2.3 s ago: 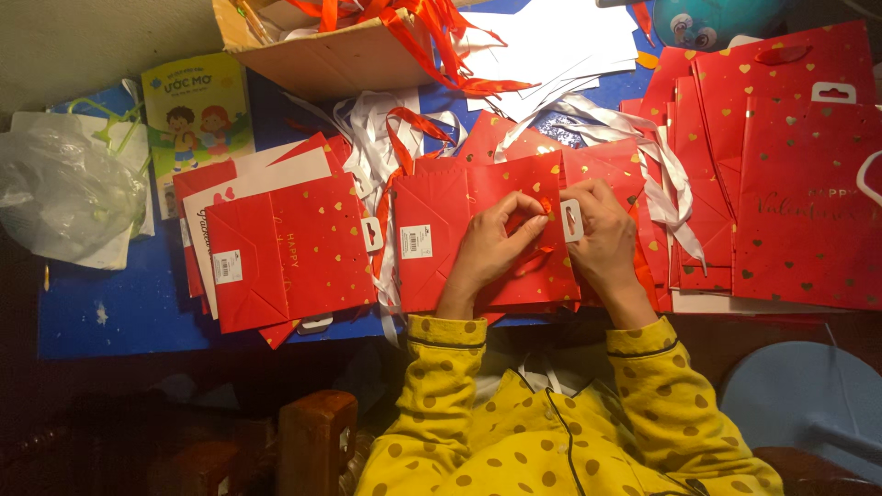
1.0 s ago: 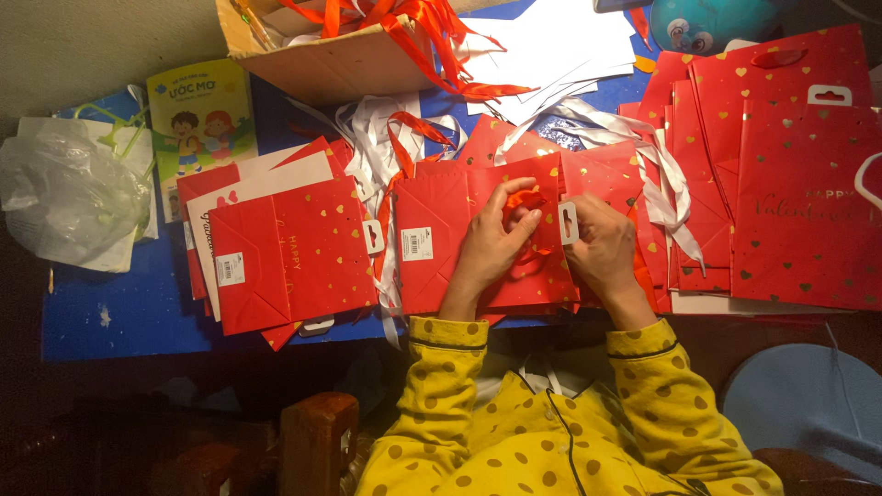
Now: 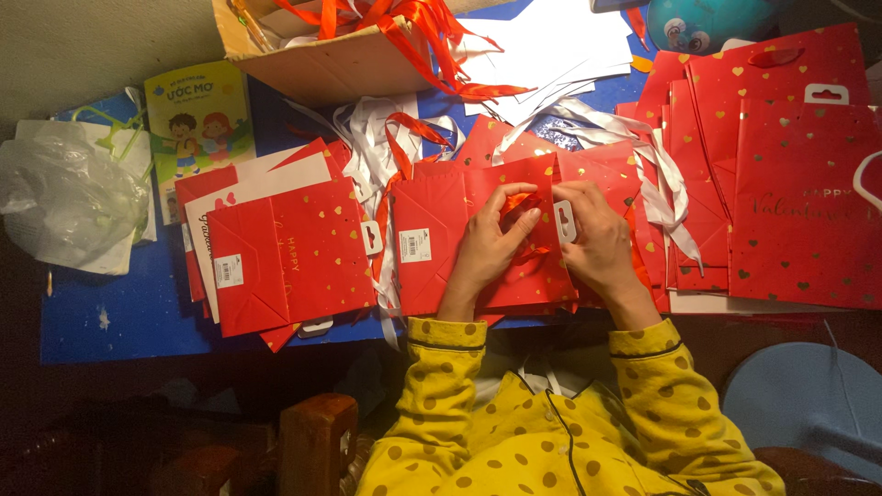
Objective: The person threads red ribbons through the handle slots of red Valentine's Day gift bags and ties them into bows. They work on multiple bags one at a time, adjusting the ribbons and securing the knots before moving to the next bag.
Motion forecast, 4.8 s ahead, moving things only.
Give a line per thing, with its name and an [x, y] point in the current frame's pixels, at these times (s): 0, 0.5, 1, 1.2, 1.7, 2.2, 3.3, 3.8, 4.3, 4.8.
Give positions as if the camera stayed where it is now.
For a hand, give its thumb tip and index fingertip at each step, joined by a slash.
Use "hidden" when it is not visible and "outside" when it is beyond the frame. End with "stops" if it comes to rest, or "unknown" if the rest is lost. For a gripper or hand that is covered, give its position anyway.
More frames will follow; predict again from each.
red satin ribbon: [526, 220] [528, 220] [528, 220] [528, 220] [527, 222] [528, 232] [533, 234] [526, 231] [536, 225] [523, 254]
left hand: [538, 210]/[533, 189] [542, 220]/[541, 198] [542, 218]/[539, 198] [539, 218]/[538, 199] [540, 218]/[538, 198] [524, 203]/[521, 179] [507, 216]/[516, 184] [511, 212]/[524, 192] [544, 246]/[553, 253] [526, 212]/[528, 191]
right hand: [557, 228]/[552, 188] [548, 212]/[551, 192] [557, 209]/[562, 197] [552, 212]/[560, 183] [557, 204]/[559, 192] [570, 192]/[577, 178] [562, 204]/[570, 195] [552, 208]/[553, 194] [555, 218]/[553, 193] [542, 207]/[546, 156]

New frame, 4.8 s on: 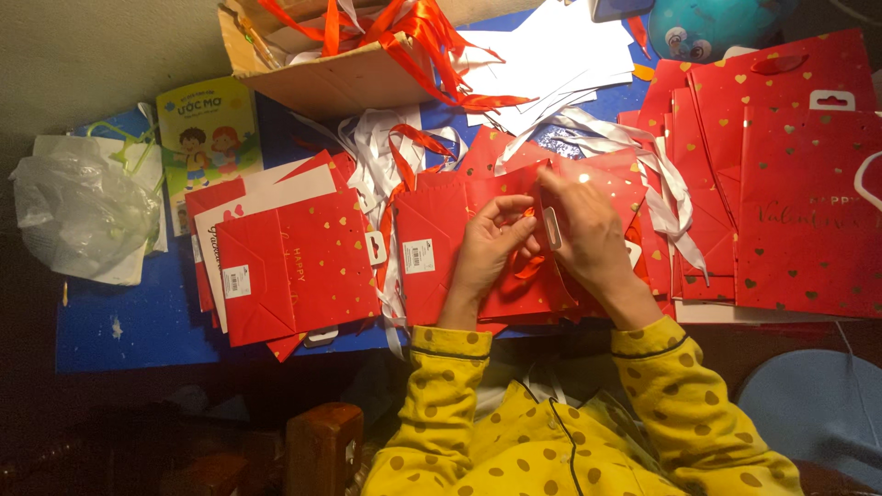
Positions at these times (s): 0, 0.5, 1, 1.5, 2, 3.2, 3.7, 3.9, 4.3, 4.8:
red satin ribbon: [526, 262] [529, 266] [543, 237] [545, 235] [532, 260] [531, 254] stops
left hand: [529, 220]/[530, 199] [538, 229]/[542, 229] [543, 269]/[546, 267] [542, 252]/[545, 253] [530, 231]/[534, 227] [540, 222]/[538, 200] [513, 208]/[515, 205] [503, 206]/[505, 203] [512, 207]/[514, 204] [525, 209]/[525, 205]
right hand: [544, 215]/[547, 165] [551, 216]/[547, 205] [553, 218]/[547, 206] [551, 224]/[549, 213] [564, 222]/[559, 227] [560, 198]/[559, 193] [557, 202]/[556, 195] [550, 209]/[550, 198] [556, 206]/[557, 202] [549, 213]/[548, 198]

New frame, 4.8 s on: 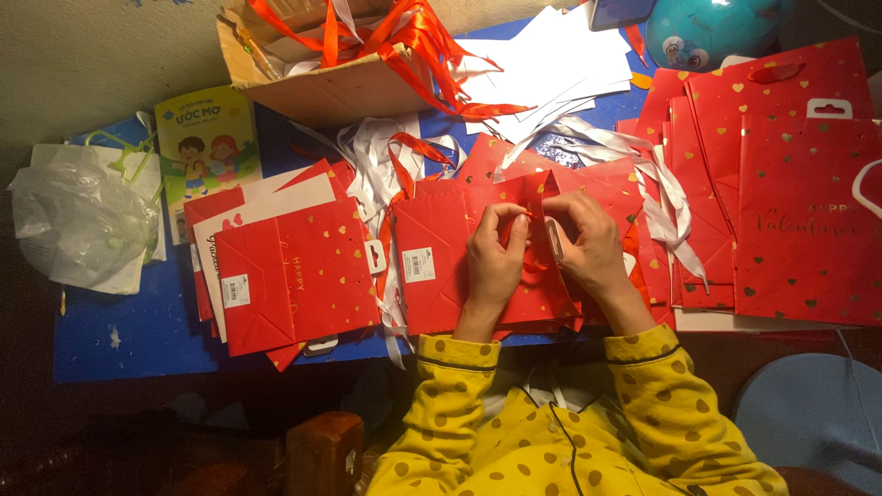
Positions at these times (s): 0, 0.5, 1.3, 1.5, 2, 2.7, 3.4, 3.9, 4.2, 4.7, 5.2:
red Valentine's gift bag with gold hearts: [484, 254] [485, 253] [484, 252] [484, 252] [486, 248] [475, 226] [464, 233] [477, 258] [473, 277] [478, 258] [481, 255]
red satin ribbon: [533, 254] [538, 254] [538, 255] [538, 255] [553, 230] [530, 216] [498, 198] hidden hidden hidden hidden
left hand: [524, 215]/[523, 210] [532, 220]/[529, 215] [536, 223]/[532, 217] [539, 223]/[533, 217] [588, 269]/[548, 190] [529, 243]/[516, 202] [495, 247]/[481, 203] [539, 308]/[535, 238] [471, 316]/[456, 308] [578, 252]/[550, 205] [592, 265]/[564, 208]
right hand: [548, 219]/[547, 204] [551, 212]/[551, 200] [554, 214]/[554, 197] [568, 205]/[566, 199] [580, 194]/[581, 183] [545, 244]/[528, 232] [566, 309]/[538, 277] [570, 270]/[540, 247] [583, 270]/[568, 248] [575, 285]/[574, 239] [633, 281]/[654, 245]

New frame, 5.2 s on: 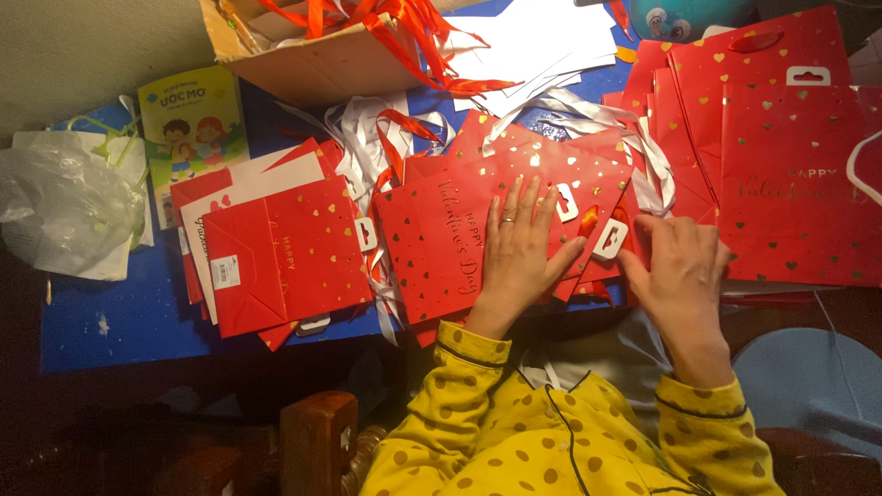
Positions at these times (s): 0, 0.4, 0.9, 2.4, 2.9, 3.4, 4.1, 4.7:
red Valentine's gift bag with gold hearts: [471, 236] [472, 231] [474, 223] [480, 229] [491, 229] stops
red satin ribbon: hidden [632, 262] [643, 193] [570, 224] hidden hidden hidden hidden
left hand: [581, 241]/[552, 186] [581, 238]/[556, 184] [579, 234]/[557, 184] [536, 225]/[540, 161] [543, 234]/[556, 178] [558, 224]/[557, 167] [566, 220]/[558, 186] [446, 161]/[417, 143]
right hand: [622, 256]/[641, 220] [644, 215]/[653, 213] [666, 166]/[669, 164] [595, 209]/[584, 183] [557, 201]/[567, 210] [592, 217]/[591, 179] [557, 215]/[557, 186] [548, 214]/[552, 181]

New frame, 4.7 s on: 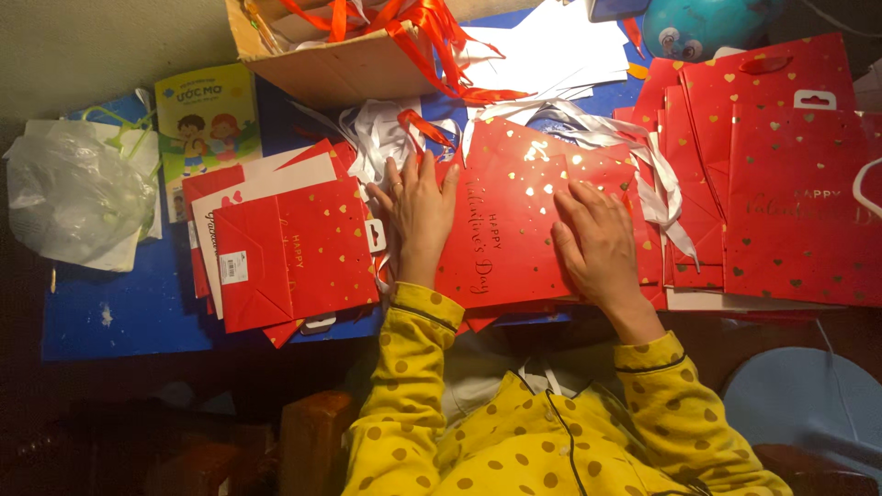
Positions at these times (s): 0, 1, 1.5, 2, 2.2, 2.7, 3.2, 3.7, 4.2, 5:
red Valentine's gift bag with gold hearts: [496, 234] [493, 232] [494, 233] [494, 233] [494, 233] [494, 233] [494, 233] [494, 233] [489, 226] [469, 227]
red satin ribbon: [415, 123] [412, 109] [563, 196] [592, 205] [605, 227] [651, 231] [650, 278] [668, 299] [642, 286] [608, 246]
left hand: [456, 169]/[428, 149] [478, 168]/[429, 118] [573, 233]/[574, 214] [578, 249]/[577, 239] [575, 251]/[573, 243] [593, 288]/[597, 279] [608, 325]/[611, 318] [622, 378]/[614, 368] [589, 233]/[550, 180] [538, 233]/[532, 219]
right hand: [556, 225]/[561, 193] [557, 223]/[561, 191] [608, 216]/[581, 209] [604, 221]/[596, 218] [623, 208]/[615, 210] [708, 185]/[699, 185] [722, 181]/[704, 181] [742, 165]/[728, 163] [646, 187]/[637, 179] [610, 200]/[601, 192]

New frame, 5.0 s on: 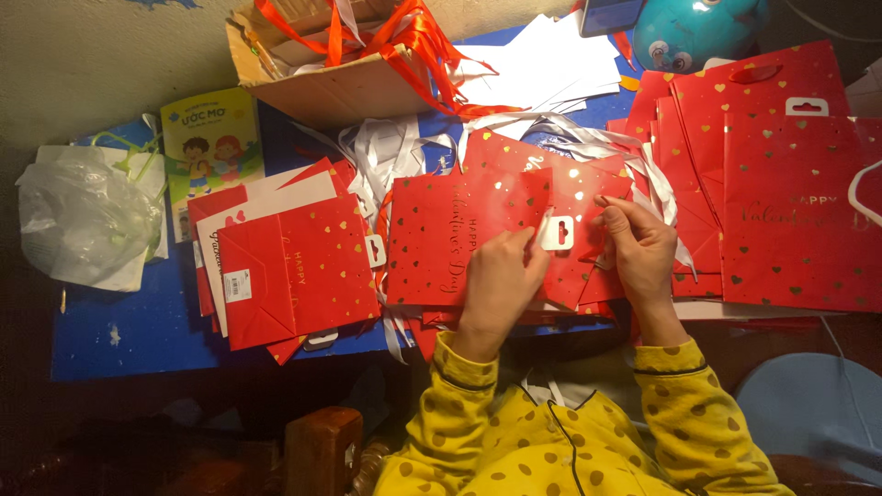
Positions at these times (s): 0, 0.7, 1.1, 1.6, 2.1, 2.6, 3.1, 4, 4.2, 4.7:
red satin ribbon: [606, 255] [573, 274] [579, 286] [567, 282] [566, 283] [558, 273] [558, 274] [554, 269] [550, 263] [534, 240]
left hand: [537, 244]/[531, 229] [540, 245]/[539, 226] [540, 249]/[532, 241] [540, 250]/[535, 238] [540, 250]/[534, 238] [541, 246]/[542, 238] [539, 250]/[541, 250] [535, 245]/[537, 245] [527, 239]/[525, 240] [541, 248]/[529, 222]
right hand: [608, 209]/[598, 201] [572, 229]/[565, 217] [567, 249]/[568, 244] [557, 253]/[565, 248] stops

